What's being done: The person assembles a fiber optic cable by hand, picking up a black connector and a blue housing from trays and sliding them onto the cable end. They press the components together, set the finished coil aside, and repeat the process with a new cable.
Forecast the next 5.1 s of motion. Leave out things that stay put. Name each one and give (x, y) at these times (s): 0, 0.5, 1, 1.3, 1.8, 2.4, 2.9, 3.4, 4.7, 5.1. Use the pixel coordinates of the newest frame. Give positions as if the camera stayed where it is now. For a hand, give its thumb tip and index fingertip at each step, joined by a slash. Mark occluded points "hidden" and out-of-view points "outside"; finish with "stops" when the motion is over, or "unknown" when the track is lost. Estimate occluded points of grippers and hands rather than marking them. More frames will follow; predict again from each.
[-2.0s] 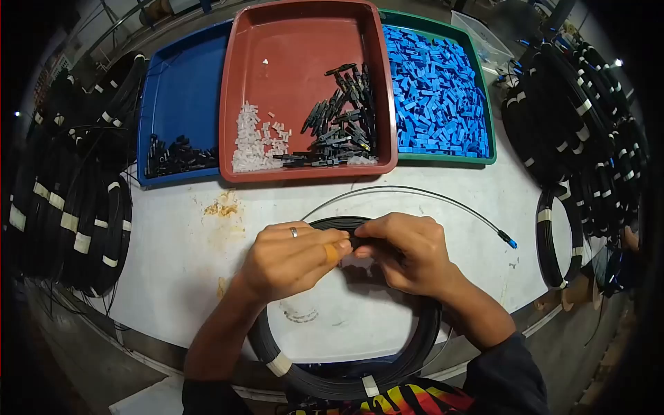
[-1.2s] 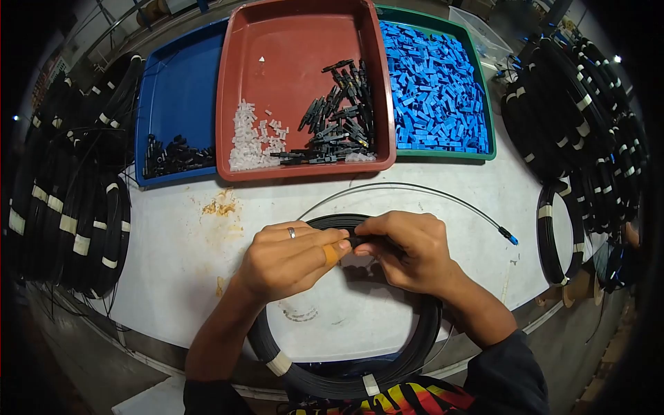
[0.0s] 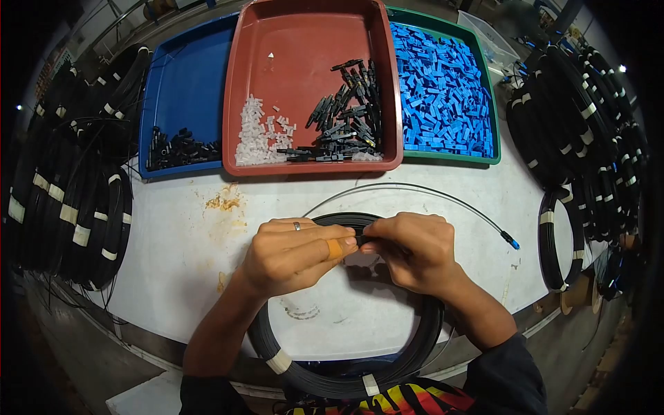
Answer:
right hand: (375, 244)/(368, 225) (376, 245)/(365, 227) (376, 247)/(370, 232) (372, 248)/(365, 233) (373, 251)/(363, 234) (379, 246)/(367, 230) (377, 253)/(369, 235) (385, 257)/(375, 248) (382, 254)/(375, 241) (388, 251)/(378, 243)

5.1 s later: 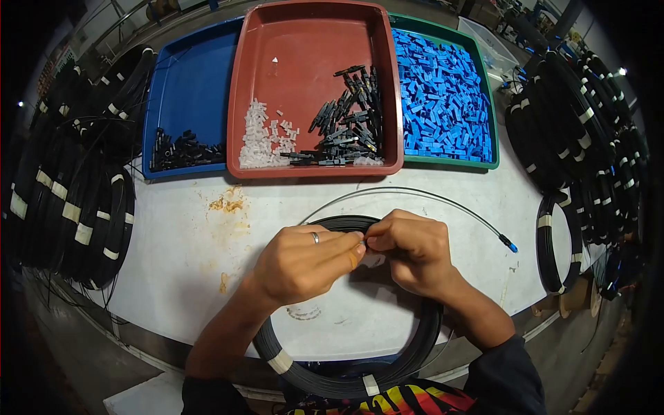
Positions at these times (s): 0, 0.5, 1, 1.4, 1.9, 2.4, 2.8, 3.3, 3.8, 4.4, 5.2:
left hand: (352, 256)/(351, 250) (349, 245)/(344, 232) (355, 250)/(349, 242) (354, 248)/(351, 247) (351, 250)/(345, 242) (353, 246)/(355, 233) (354, 253)/(352, 247) (351, 253)/(352, 255) (353, 249)/(347, 240) (356, 254)/(350, 251) (355, 251)/(350, 245)
right hand: (388, 253)/(379, 245) (379, 241)/(377, 231) (382, 251)/(377, 242) (386, 247)/(379, 239) (375, 243)/(374, 235) (383, 243)/(377, 232) (384, 249)/(380, 241) (389, 243)/(375, 239) (382, 247)/(381, 240) (387, 254)/(379, 242) (380, 244)/(379, 240)

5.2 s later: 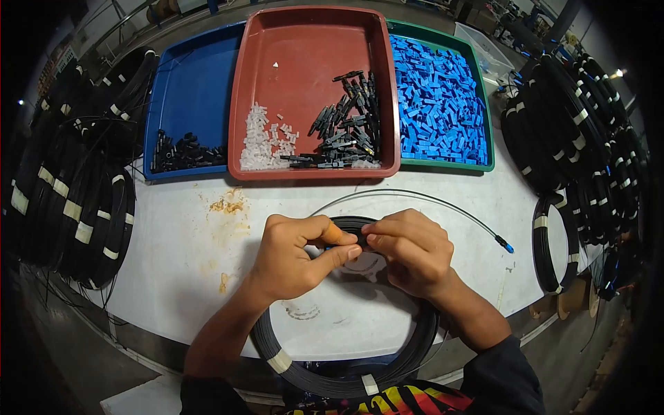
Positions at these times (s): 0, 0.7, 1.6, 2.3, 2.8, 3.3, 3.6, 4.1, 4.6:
black cable coil with blue connectors: (344, 308) (346, 308) (346, 308) (344, 311) (344, 310) (342, 312) (322, 322) (354, 354) (354, 326)
black and blue fiber connector: (359, 240) (359, 236) (357, 238) (345, 229) (341, 210) (335, 214) (337, 190) (488, 297) (458, 292)
left hand: (354, 250)/(348, 244) (345, 247)/(347, 247) (352, 247)/(345, 242) (350, 259)/(335, 193) (246, 376)/(245, 371) (291, 385)/(255, 350) (285, 397)/(221, 364) outside (346, 397)/outside
right hand: (378, 243)/(377, 239) (377, 244)/(368, 237) (374, 244)/(371, 236) (376, 235)/(371, 224) (369, 248)/(375, 203) (366, 251)/(363, 210) (374, 243)/(370, 205) (393, 263)/(493, 212) (485, 253)/(478, 243)

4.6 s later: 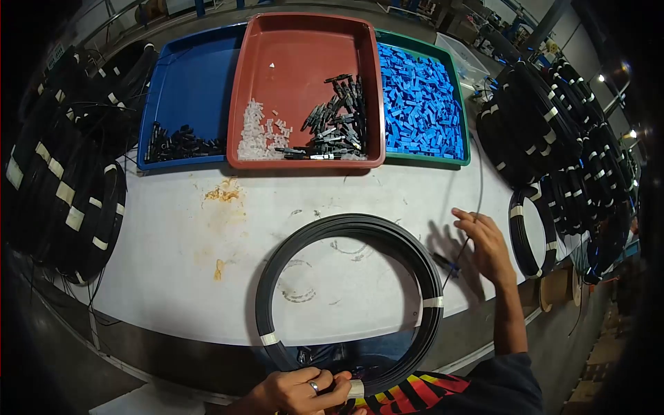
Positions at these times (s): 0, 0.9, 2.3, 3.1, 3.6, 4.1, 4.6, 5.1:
black cable coil with blue connectors: (350, 306) (358, 303) (390, 296) (563, 251) (547, 230) stops
left hand: (348, 379)/(380, 406) (384, 172)/(445, 145) (299, 317)/(273, 275) (546, 216)/(549, 187) (529, 199)/(533, 177) (533, 198)/(534, 178) (532, 196)/(531, 177) (539, 189)/(531, 174)
right hand: (466, 236)/(459, 226) (458, 210)/(451, 191) (413, 307)/(441, 260) (572, 285)/(587, 271) (558, 262)/(568, 254) (552, 262)/(563, 253) (551, 262)/(561, 253) (556, 254)/(560, 251)

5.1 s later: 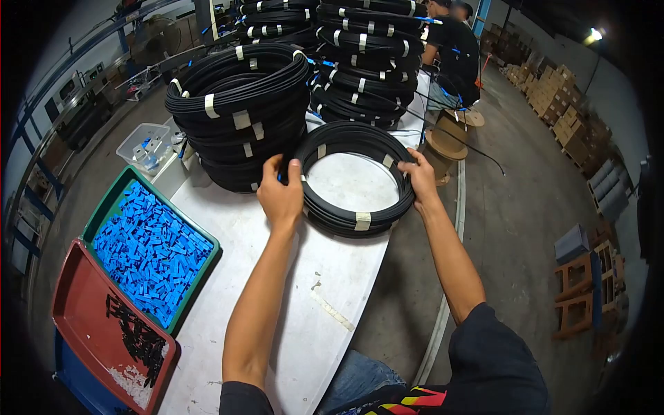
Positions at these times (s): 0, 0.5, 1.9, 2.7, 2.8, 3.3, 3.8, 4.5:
left hand: (298, 165)/(281, 157) (296, 179)/(289, 172) unknown

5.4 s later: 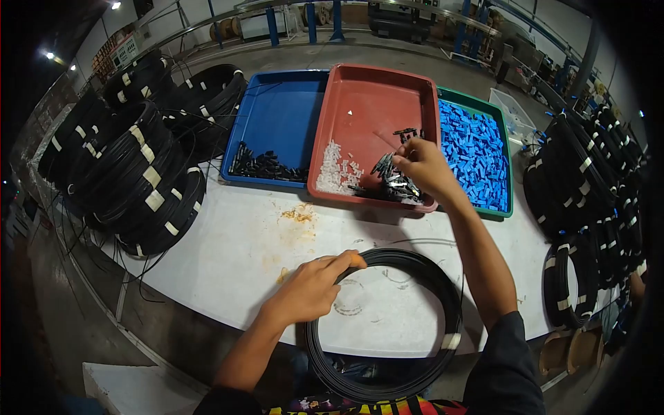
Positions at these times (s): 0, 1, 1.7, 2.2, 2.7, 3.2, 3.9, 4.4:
black taped cable coil: (383, 325) (371, 305) (372, 308) (367, 299) (362, 294) (366, 297) (385, 304) (387, 302)
small black connector boot: hidden hidden hidden hidden (240, 149) (266, 153) (393, 205) (396, 217)
left hand: (333, 286)/(358, 263) (332, 321)/(307, 272) (326, 298)/(338, 276) (231, 169)/(233, 165) (243, 154)/(241, 145) (267, 159)/(263, 151) (390, 209)/(391, 200) (393, 223)/(395, 213)
right hand: (392, 158)/(401, 157) (432, 213)/(433, 214) (384, 200)/(384, 205) (376, 223)/(380, 225) (377, 221)/(381, 225) (379, 216)/(378, 215) (417, 218)/(419, 218) (414, 221)/(416, 217)

